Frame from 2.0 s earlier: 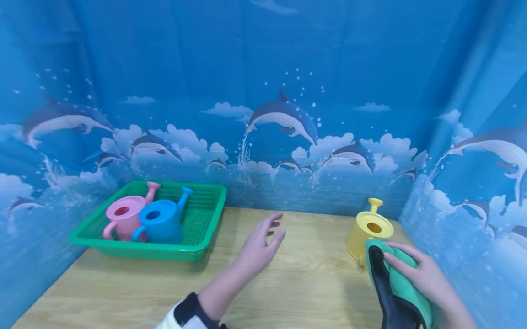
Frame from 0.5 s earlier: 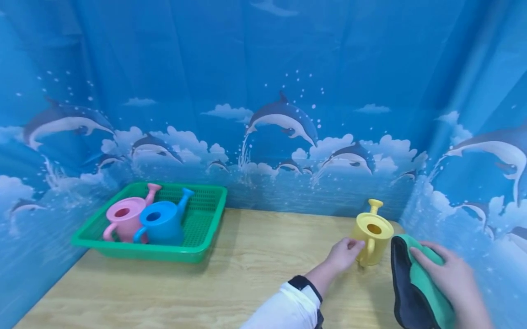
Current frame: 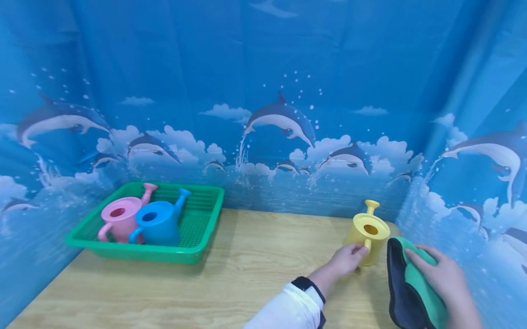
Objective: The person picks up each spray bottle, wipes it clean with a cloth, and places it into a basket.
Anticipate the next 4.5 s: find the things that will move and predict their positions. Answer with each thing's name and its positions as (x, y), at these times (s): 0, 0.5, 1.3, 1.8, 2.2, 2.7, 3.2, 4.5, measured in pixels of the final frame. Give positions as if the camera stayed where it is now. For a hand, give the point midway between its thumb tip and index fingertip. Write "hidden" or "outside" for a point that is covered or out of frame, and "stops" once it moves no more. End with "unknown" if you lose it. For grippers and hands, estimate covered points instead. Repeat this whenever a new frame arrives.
yellow watering can: (368, 238) (368, 242) (357, 242) (352, 240) (346, 238) (329, 243) (307, 251) (298, 244)
green and black cloth: (413, 287) (416, 285) (417, 285) (415, 284) (414, 284) (407, 282) (392, 280) (321, 261)
left hand: (365, 249) (362, 253) (344, 235) (334, 231) (328, 228) (305, 233) (277, 241) (280, 246)
right hand: (411, 245) (414, 246) (417, 245) (413, 245) (413, 243) (405, 239) (386, 240) (312, 254)

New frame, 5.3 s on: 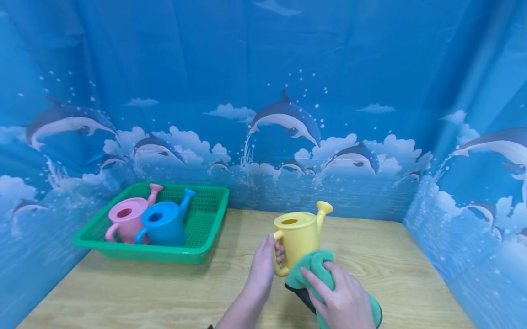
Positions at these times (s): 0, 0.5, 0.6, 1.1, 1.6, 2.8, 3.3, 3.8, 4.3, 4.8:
green and black cloth: (317, 279) (320, 263) (320, 258) (319, 269) (322, 282) (321, 281) (330, 260) (324, 280) (327, 277) (328, 265)
left hand: (275, 241) (281, 246) (282, 246) (275, 242) (275, 241) (263, 234) (272, 240) (262, 236) stops
right hand: (303, 280) (309, 257) (310, 251) (306, 263) (311, 276) (315, 267) (326, 236) (319, 263) (322, 256) (325, 235)

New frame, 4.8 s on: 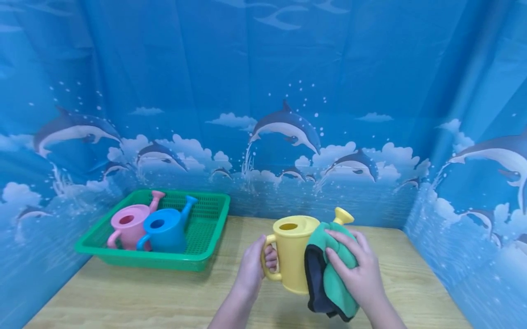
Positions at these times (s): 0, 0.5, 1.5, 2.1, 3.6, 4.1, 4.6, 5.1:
yellow watering can: (294, 253) (292, 246) (289, 246) (290, 245) (290, 249) (292, 251) (285, 245) (290, 250)
green and black cloth: (329, 270) (326, 288) (324, 273) (326, 286) (329, 286) (336, 263) (324, 280) (330, 277)
left hand: (265, 244) (257, 241) (257, 245) (252, 244) (252, 245) (253, 246) (245, 242) (251, 246)
right hand: (325, 240) (321, 270) (319, 248) (321, 264) (324, 261) (335, 234) (319, 253) (327, 248)

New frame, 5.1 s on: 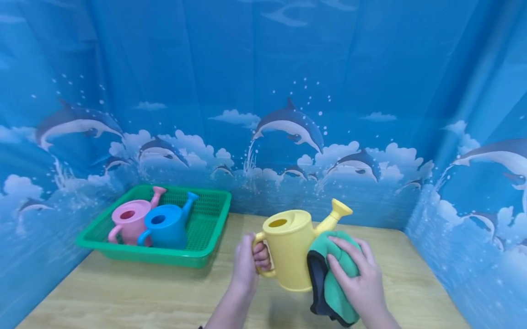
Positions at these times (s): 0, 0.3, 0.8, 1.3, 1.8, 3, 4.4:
yellow watering can: (291, 249) (293, 250) (287, 245) (289, 251) (290, 251) (293, 250) (298, 260)
green and black cloth: (332, 277) (338, 263) (330, 280) (332, 288) (333, 279) (354, 284) (365, 281)
left hand: (253, 244) (253, 244) (247, 240) (249, 241) (251, 241) (263, 242) (284, 266)
right hand: (329, 248) (337, 235) (325, 254) (326, 266) (331, 251) (346, 258) (363, 255)

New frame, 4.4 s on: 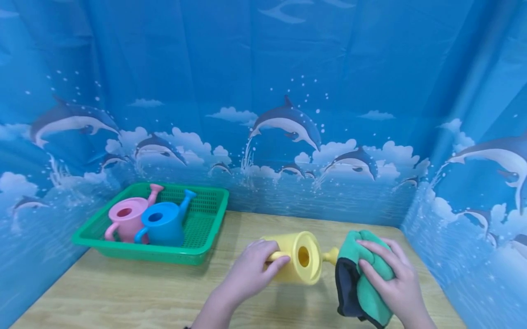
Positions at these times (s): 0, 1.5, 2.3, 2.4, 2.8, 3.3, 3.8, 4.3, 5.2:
yellow watering can: (295, 257) (297, 242) (291, 241) (291, 242) (290, 238) (275, 245) (279, 234) stops
green and black cloth: (361, 277) (360, 278) (340, 263) (338, 263) (337, 266) (315, 252) (324, 258) stops
left hand: (281, 263) (291, 274) (301, 283) (301, 283) (303, 284) (308, 288) (300, 280) (298, 279) (294, 277)
right hand: (359, 252) (357, 252) (318, 235) (315, 235) (310, 244) (291, 229) (300, 232) stops

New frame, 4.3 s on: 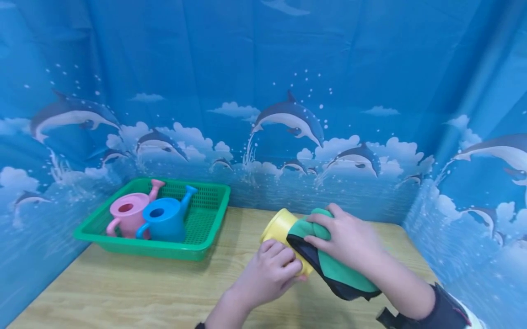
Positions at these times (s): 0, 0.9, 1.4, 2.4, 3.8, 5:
yellow watering can: (282, 230) (280, 228) (287, 236) (294, 240) stops
green and black cloth: (328, 257) (328, 258) (337, 260) (360, 262) (361, 252) (358, 248)
right hand: (304, 231) (303, 230) (308, 226) (324, 226) (325, 218) (319, 215)

